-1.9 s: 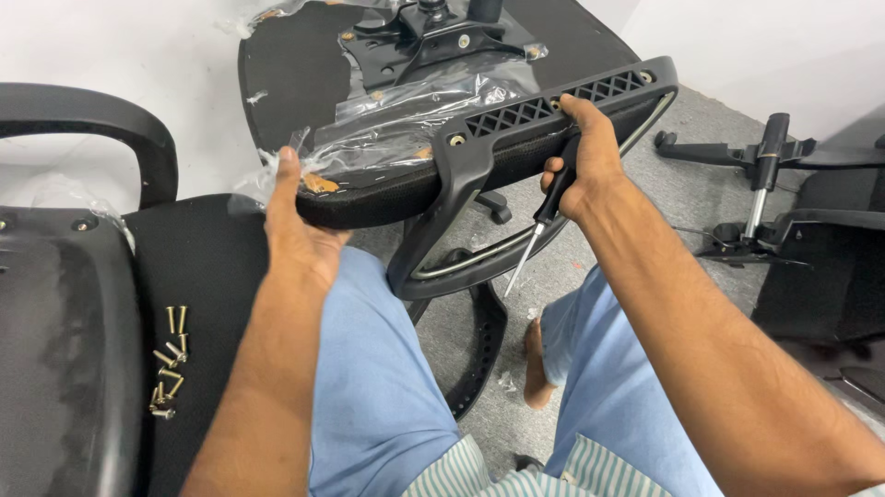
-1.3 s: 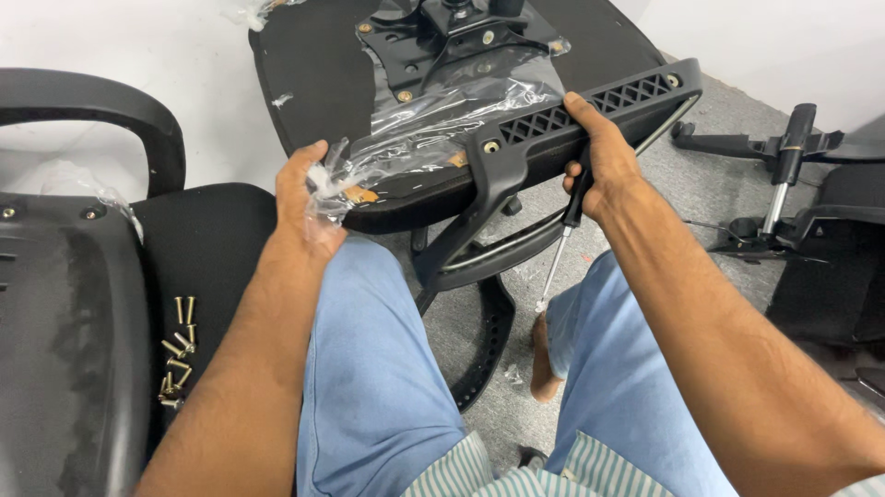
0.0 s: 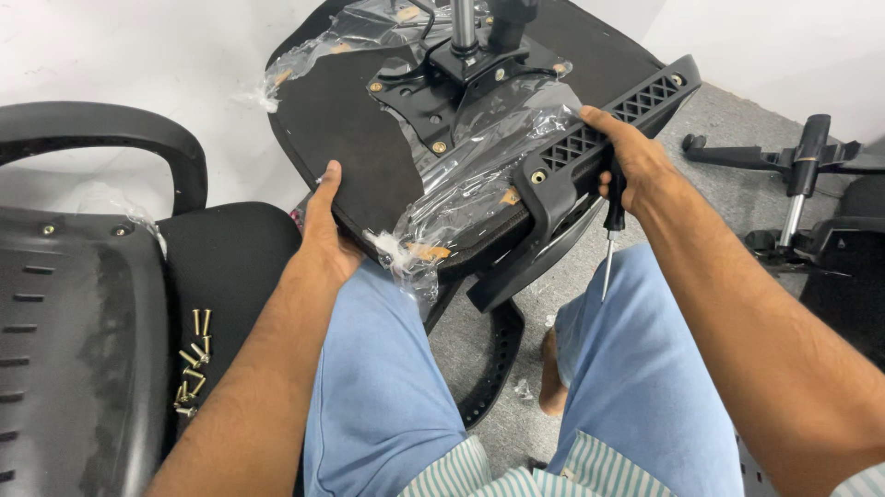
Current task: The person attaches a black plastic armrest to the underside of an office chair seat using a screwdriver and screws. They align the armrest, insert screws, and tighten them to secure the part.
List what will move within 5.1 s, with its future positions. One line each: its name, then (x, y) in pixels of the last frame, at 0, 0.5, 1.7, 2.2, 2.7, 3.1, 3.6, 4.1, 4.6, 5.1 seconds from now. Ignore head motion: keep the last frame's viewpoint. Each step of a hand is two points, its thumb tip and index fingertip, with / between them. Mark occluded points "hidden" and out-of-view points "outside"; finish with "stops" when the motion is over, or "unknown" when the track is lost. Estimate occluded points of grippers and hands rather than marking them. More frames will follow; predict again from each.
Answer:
black chair seat with gas lift: (456, 117) (445, 129) (433, 163) (429, 159) (435, 166) stops
black plastic loop armrest: (584, 168) (584, 190) (629, 261) (678, 165) (554, 116) (584, 84) (559, 71) (598, 79) (571, 66) (557, 66)
black-handled screwdriver: (614, 225) (616, 242) (647, 271) (711, 231) (677, 220) (654, 212) (628, 204) hidden hidden hidden
left hand: (334, 162)/(361, 172) (331, 191)/(350, 197) (311, 206)/(331, 214) (311, 214)/(330, 222) (319, 219)/(339, 231) (329, 217)/(345, 235) (330, 216)/(348, 232) (327, 217)/(345, 234) (330, 219)/(348, 235) (331, 220)/(353, 237)
right hand: (586, 112)/(587, 141) (583, 128)/(584, 155) (607, 162)/(623, 181) (590, 127)/(635, 80) (548, 116)/(558, 70) (526, 122)/(535, 22) (526, 94)/(567, 38) (562, 115)/(549, 52) (540, 108)/(534, 44) (511, 108)/(537, 28)

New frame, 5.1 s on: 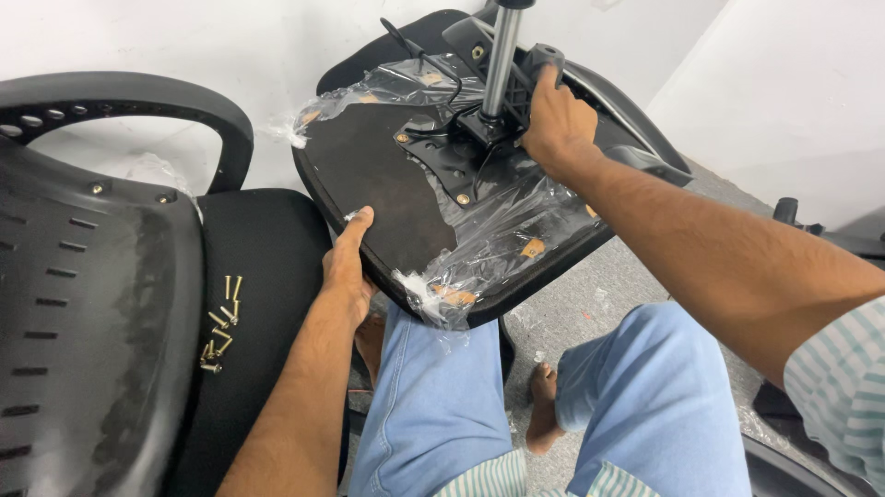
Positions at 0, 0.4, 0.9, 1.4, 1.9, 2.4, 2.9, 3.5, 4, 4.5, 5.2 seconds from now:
black chair seat with gas lift: (459, 177) (462, 177) (463, 176) (467, 175) (471, 172) (470, 181) (470, 178) (491, 176) (484, 193) (475, 193) (491, 204)
black plastic loop armrest: (574, 97) (572, 96) (587, 94) (522, 78) stops
black-handled screwdriver: hidden (595, 216) (593, 224) (597, 357) (556, 353) (572, 352) (582, 346) (663, 300) (675, 295) hidden hidden
left hand: (364, 210)/(374, 234) (366, 212)/(374, 239) (364, 208)/(372, 235) (365, 203)/(376, 216) (325, 131)/(273, 109) (347, 148)/(304, 114) (340, 141)/(307, 124) (380, 191)/(318, 180) (375, 231)/(306, 221) (371, 250)/(296, 240) (356, 201)/(307, 210)
right hand: (526, 139)/(553, 78) (520, 134)/(542, 90) (534, 126)/(553, 92) (549, 242)/(553, 289) (511, 247)/(515, 278) (521, 255)/(526, 282) (531, 252)/(541, 278) (596, 227)/(610, 248) (601, 229)/(620, 249) (485, 236)/(496, 201) (437, 321)/(423, 251)

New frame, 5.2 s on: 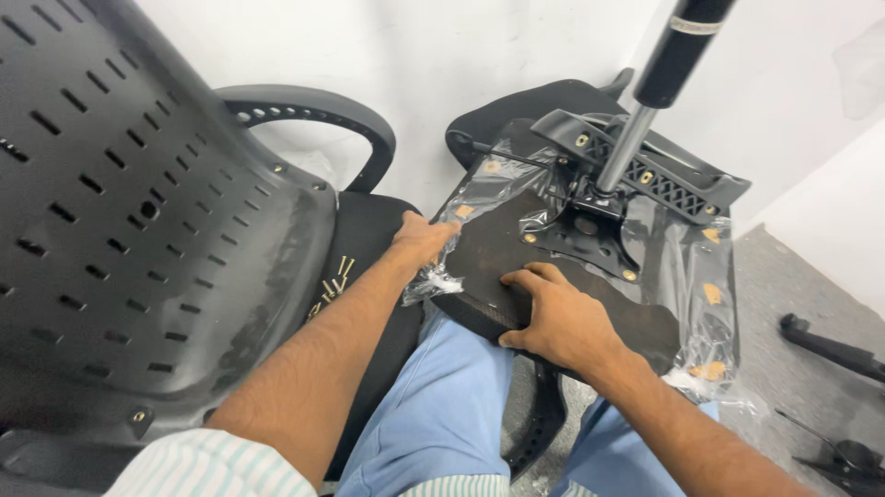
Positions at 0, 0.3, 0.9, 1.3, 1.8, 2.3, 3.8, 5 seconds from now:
black chair seat with gas lift: (581, 255) (587, 243) (603, 254) (612, 255) (601, 255) (606, 252) (602, 263) (603, 268)
black plastic loop armrest: (650, 166) (650, 166) (650, 166) (650, 166) (650, 166) (650, 166) (650, 166) (599, 141)
left hand: (459, 225)/(415, 223) (461, 221)/(435, 238) (465, 250)/(430, 266) (488, 272)/(453, 290) (473, 211)/(469, 227) (498, 208)/(466, 222) (504, 255)/(499, 299) (549, 140)/(519, 163)
right hand: (507, 346)/(510, 281) (511, 343)/(508, 277) (550, 376)/(519, 307) (590, 394)/(551, 311) (567, 335)/(569, 313) (617, 267)/(681, 269) (583, 246)/(634, 205) (572, 142)/(571, 169)

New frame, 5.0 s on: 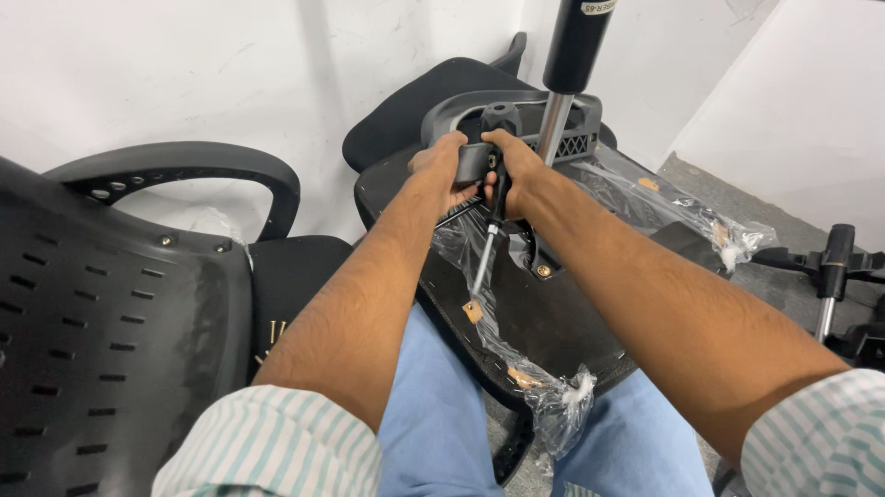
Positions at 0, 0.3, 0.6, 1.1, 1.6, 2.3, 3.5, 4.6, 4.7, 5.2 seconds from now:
black plastic loop armrest: (512, 131) (492, 103) (445, 92) (383, 128) (369, 184) (373, 229) (392, 252) (394, 254) (392, 256) (374, 250)
black-handled screwdriver: (495, 224) (503, 227) (520, 228) (536, 253) (555, 299) (576, 345) (631, 347) (658, 445) (657, 437) (671, 427)
left hand: (461, 133)/(438, 163) (454, 138)/(430, 168) (435, 154)/(451, 171) (416, 200)/(447, 236) (399, 253)/(409, 269) (424, 322)/(442, 310) (418, 316)/(453, 316) (416, 315)/(460, 325) (415, 316)/(459, 325) (402, 310)/(444, 309)
right hand: (484, 130)/(491, 158) (476, 126)/(486, 151) (453, 133)/(471, 155) (423, 164)/(449, 181) (415, 233)/(435, 252) (425, 323)/(446, 299) (499, 259)/(519, 296) (535, 410)/(517, 361) (533, 408)/(521, 357) (537, 399)/(525, 348)

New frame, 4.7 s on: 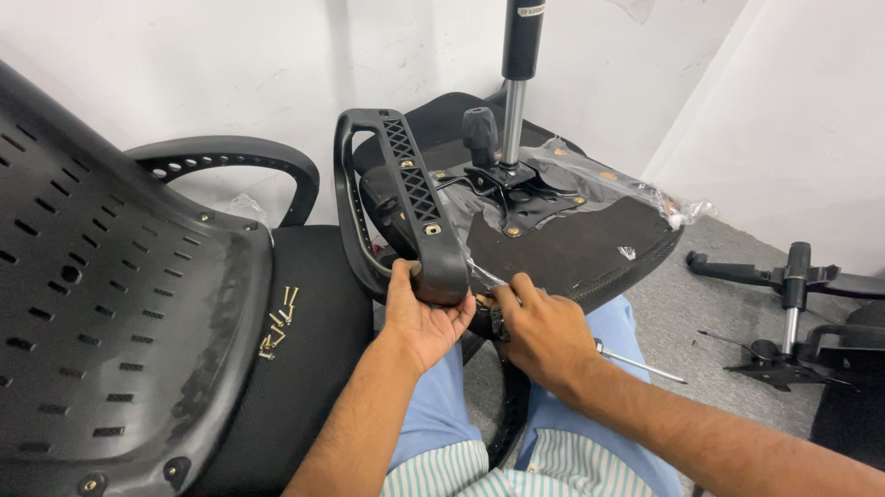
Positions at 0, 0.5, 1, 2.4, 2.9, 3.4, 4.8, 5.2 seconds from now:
black chair seat with gas lift: (526, 214) (526, 208) (536, 204) (533, 190) (536, 188) (537, 184) (531, 186) (535, 180)
black plastic loop armrest: (401, 204) (388, 197) (381, 196) (389, 220) (393, 226) (414, 229) (445, 254) (446, 253)
black-handled screwdriver: (606, 352) (615, 340) (651, 350) hidden hidden hidden hidden hidden
left hand: (416, 256)/(451, 270) (406, 251)/(439, 254) (403, 252)/(437, 250) (395, 256)/(443, 255) (401, 263)/(449, 271) (424, 270)/(476, 284) (460, 279)/(473, 287) (452, 261)/(479, 271)
right hand: (509, 336)/(499, 291) (512, 325)/(503, 282) (525, 322)/(524, 282) (546, 302)/(551, 276) (550, 302)/(556, 277) (551, 301)/(562, 276) (558, 299)/(558, 287) (537, 301)/(540, 269)

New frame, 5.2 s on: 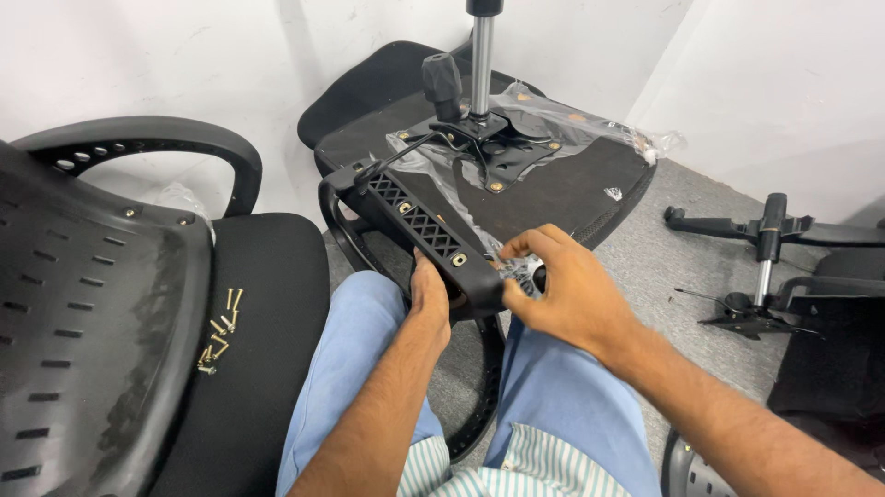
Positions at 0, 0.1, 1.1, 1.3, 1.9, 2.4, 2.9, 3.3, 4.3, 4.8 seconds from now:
black chair seat with gas lift: (494, 168) (494, 169) (487, 173) (487, 174) (483, 186) (486, 190) (481, 196) (483, 196) (493, 200) (491, 197)
black plastic loop armrest: (411, 237) (411, 238) (424, 247) (424, 247) (416, 262) (407, 268) (401, 270) (403, 268) (398, 255) (398, 254)
black-handled screwdriver: hidden hidden hidden hidden hidden hidden (553, 213) (529, 162) (564, 216) hidden
left hand: (417, 247)/(448, 255) (418, 246)/(449, 254) (448, 227)/(467, 258) (469, 238)/(470, 267) (452, 257)/(451, 276) (442, 266)/(452, 282) (439, 267)/(450, 284) (439, 264)/(447, 281) (429, 254)/(439, 272) (427, 251)/(440, 269)
right hand: (506, 294)/(509, 257) (489, 305)/(507, 253) (506, 316)/(534, 267) (505, 316)/(534, 269) (486, 343)/(509, 292) (492, 309)/(513, 301) (490, 147)/(517, 129) (458, 93)/(465, 102) (496, 139)/(519, 113) (451, 268)/(468, 256)

